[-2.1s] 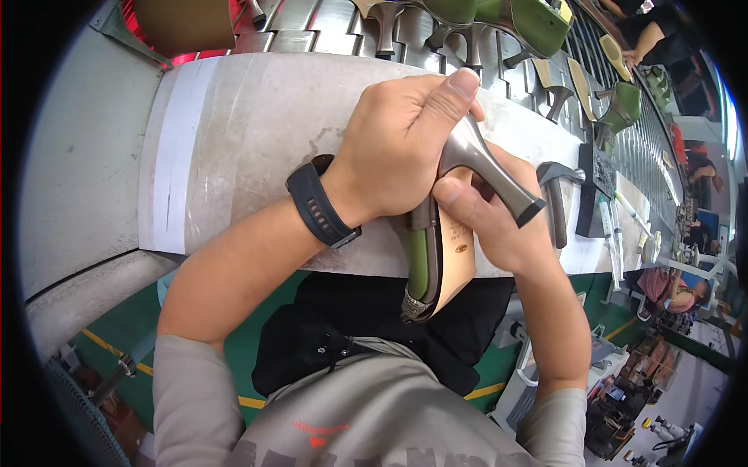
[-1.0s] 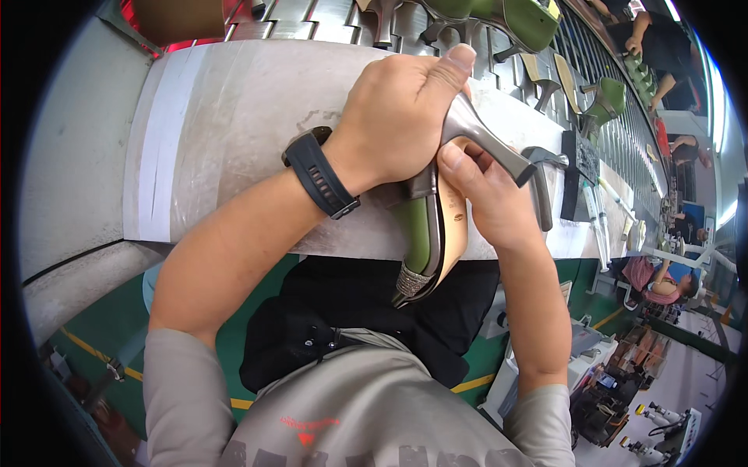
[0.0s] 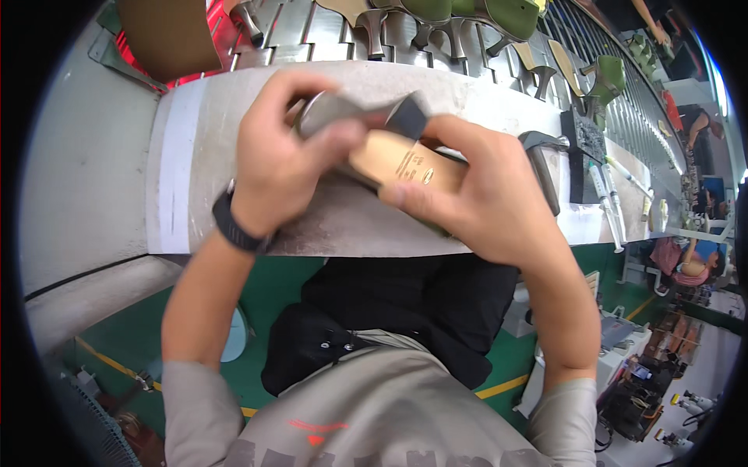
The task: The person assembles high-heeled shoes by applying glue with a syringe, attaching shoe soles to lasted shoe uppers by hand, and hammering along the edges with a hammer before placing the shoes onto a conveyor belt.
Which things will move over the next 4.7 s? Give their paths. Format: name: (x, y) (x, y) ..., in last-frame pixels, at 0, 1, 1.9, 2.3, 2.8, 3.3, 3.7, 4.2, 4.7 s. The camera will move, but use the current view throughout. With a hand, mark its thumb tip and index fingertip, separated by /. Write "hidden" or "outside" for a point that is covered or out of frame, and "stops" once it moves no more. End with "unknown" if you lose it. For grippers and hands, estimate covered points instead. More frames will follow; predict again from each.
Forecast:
green high-heeled shoe on a last: (380, 152) (405, 176) (430, 167) (427, 170) (436, 172) (437, 164) (456, 184) (458, 192) (479, 200)
cobbler's hammer: (540, 161) (540, 161) (540, 161) (540, 161) (540, 161) (540, 161) (534, 146) (523, 289) (515, 276)
left hand: (372, 131)/(335, 86) (393, 244)/(392, 171) (403, 230)/(426, 147) (406, 231)/(425, 157) (427, 242)/(435, 149) (451, 189)/(441, 120) (456, 212)/(479, 117) (447, 230)/(491, 135) (452, 233)/(502, 142)
right hand: (391, 196)/(420, 140) (400, 220)/(417, 129) (435, 207)/(439, 123) (434, 209)/(435, 130) (460, 196)/(463, 109) (466, 176)/(467, 97) (538, 161)/(549, 128) (492, 278)/(518, 240) (490, 274)/(507, 239)

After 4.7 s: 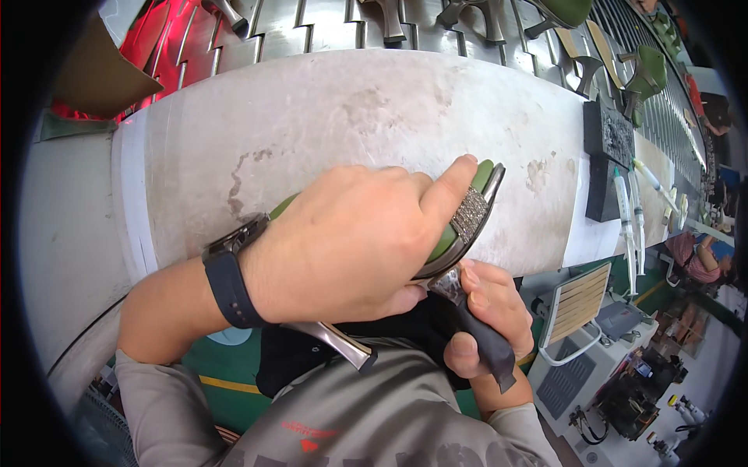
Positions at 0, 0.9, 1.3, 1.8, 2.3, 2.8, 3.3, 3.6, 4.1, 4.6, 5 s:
green high-heeled shoe on a last: (438, 239) (415, 248) (408, 244) (394, 253) (377, 251) (387, 261) (418, 250) (424, 253) (437, 245) (411, 248) (367, 255)
cobbler's hammer: (479, 333) (403, 383) (512, 347) (530, 287) (532, 282) (578, 273) (552, 304) (576, 228) (554, 317) (449, 389) (409, 390)
left hand: (406, 275)/(475, 157) (419, 223)/(449, 162) (423, 264)/(441, 165) (417, 211)/(423, 155) (443, 209)/(436, 174) (460, 213)/(453, 186) (418, 290)/(451, 169) (414, 293)/(458, 171) (420, 281)/(442, 184) (400, 276)/(442, 164) (399, 267)/(378, 220)
right hand: (447, 329)/(471, 294) (368, 340)/(381, 311) (461, 336)/(477, 291) (512, 270)/(508, 231) (501, 271)/(493, 234) (540, 262)/(545, 211) (491, 312)/(510, 252) (529, 225)/(528, 182) (497, 306)/(502, 254) (418, 344)/(439, 317) (398, 347)/(403, 333)

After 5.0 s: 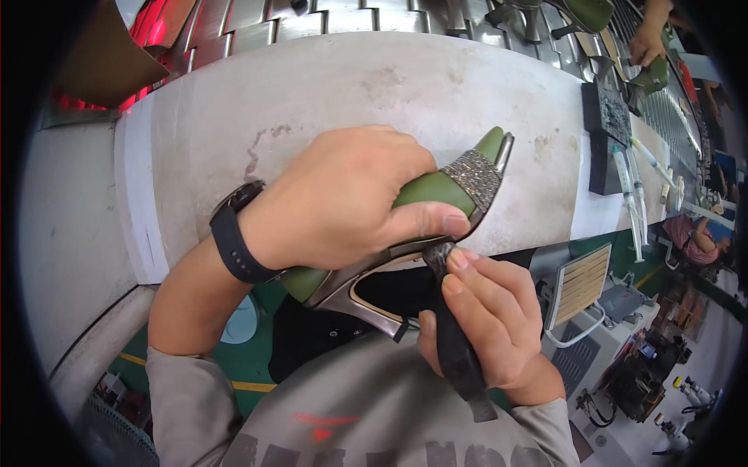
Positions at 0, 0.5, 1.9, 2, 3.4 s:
green high-heeled shoe on a last: (409, 210) (411, 209) (407, 290) (401, 293) (321, 194)
cobbler's hammer: (456, 339) (422, 356) (643, 433) (650, 426) (504, 294)
left hand: (442, 219)/(417, 180) (441, 205)/(420, 173) (516, 317)/(630, 269) (505, 319)/(625, 279) (385, 275)/(373, 262)
right hand: (441, 299)/(450, 278) (383, 312)/(389, 281) (580, 466)/(625, 405) (593, 463)/(636, 388) (453, 305)/(460, 262)

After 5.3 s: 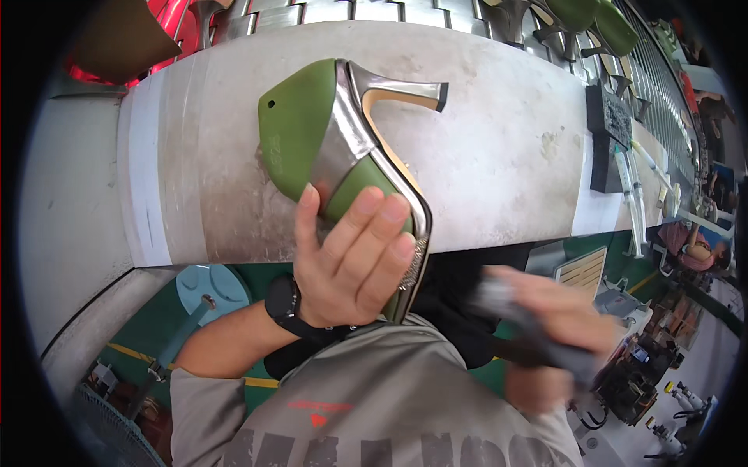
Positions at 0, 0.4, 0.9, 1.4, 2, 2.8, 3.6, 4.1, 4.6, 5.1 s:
green high-heeled shoe on a last: (348, 163) (357, 161) (351, 173) (343, 161) (339, 163) (330, 164) (326, 146) outside outside outside
cobbler's hammer: (532, 333) (510, 292) (539, 212) (504, 120) (470, 94) (450, 78) (491, 131) (500, 127) stops
tan sole with metallic high heel: (645, 81) (645, 81) (645, 81) (645, 81) (645, 81) (645, 81) (645, 81) (645, 81) (645, 81) (625, 75)
left hand: (407, 252)/(410, 229) (400, 252)/(408, 230) (410, 279)/(420, 262) (376, 257)/(394, 218) (349, 257)/(336, 73) (354, 254)/(319, 71) (345, 221)/(399, 134) (346, 43)/(332, 5) (366, 186)/(367, 161) (364, 161)/(357, 142)
right hand: (532, 393)/(553, 322) (487, 302)/(505, 247) (495, 232)/(481, 185) (542, 83)/(512, 66) (480, 10)/(464, 35) outside/(434, 35) (507, 148)/(500, 101) outside outside (635, 93)/(637, 92)

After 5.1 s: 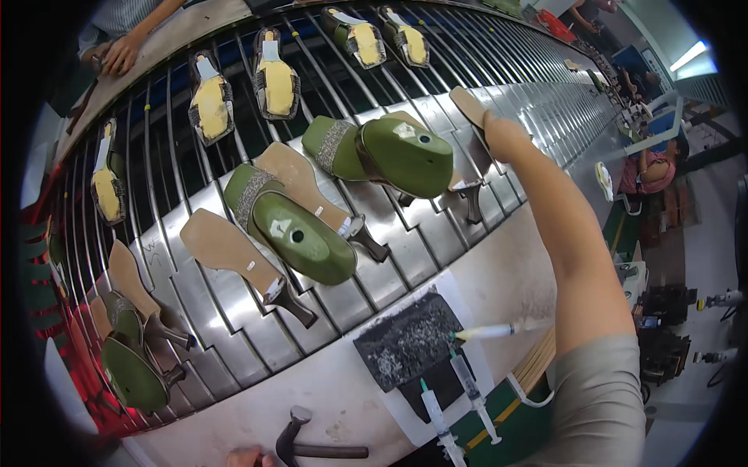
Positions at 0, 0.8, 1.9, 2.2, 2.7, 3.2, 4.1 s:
lasted green shoe upper with yellow underside: (406, 39) (421, 53) outside outside outside outside hidden
tan sole with metallic high heel: (473, 113) (439, 45) (254, 447) (258, 450) (251, 448) outside outside
left hand: (264, 451)/(253, 441) (274, 456)/(261, 451) outside outside outside unknown
right hand: (493, 130)/(496, 123) (444, 69)/(464, 56) (247, 443)/(253, 430) (273, 456)/(267, 432) (261, 466)/(266, 459) outside outside

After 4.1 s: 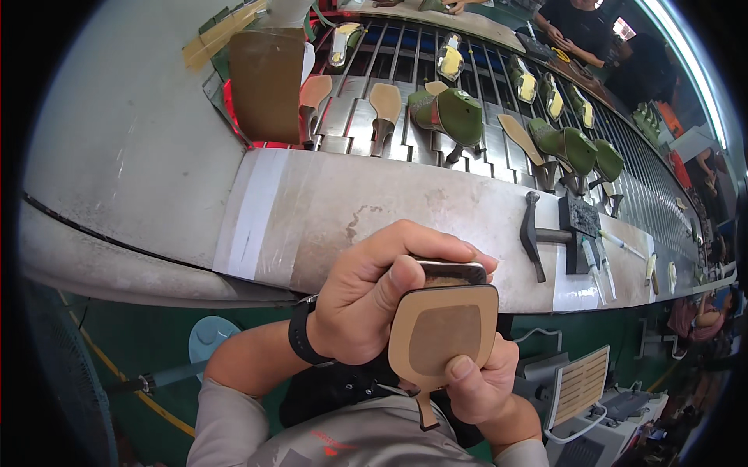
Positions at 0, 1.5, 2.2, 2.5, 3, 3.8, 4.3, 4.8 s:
lasted green shoe upper with yellow underside: (444, 273) (380, 289) (428, 262) (431, 261) (389, 265) (350, 288) (339, 269) (344, 266)
tan sole with metallic high heel: (442, 341) (429, 359) (491, 268) (495, 269) (431, 301) (316, 331) (300, 301) (304, 291)
left hand: (398, 264)/(465, 254) (436, 288)/(426, 282) (461, 177)/(486, 168) (466, 209)/(489, 164) (382, 227)/(417, 210) (305, 282)/(307, 265) (274, 236)/(271, 220) (260, 230)/(261, 213)
right hand: (443, 359)/(413, 357) (408, 367)/(395, 378) (512, 264)/(468, 265) (515, 259)/(470, 258) (441, 320)/(413, 321) (334, 362)/(354, 355) (346, 345)/(365, 335) (345, 318)/(372, 321)

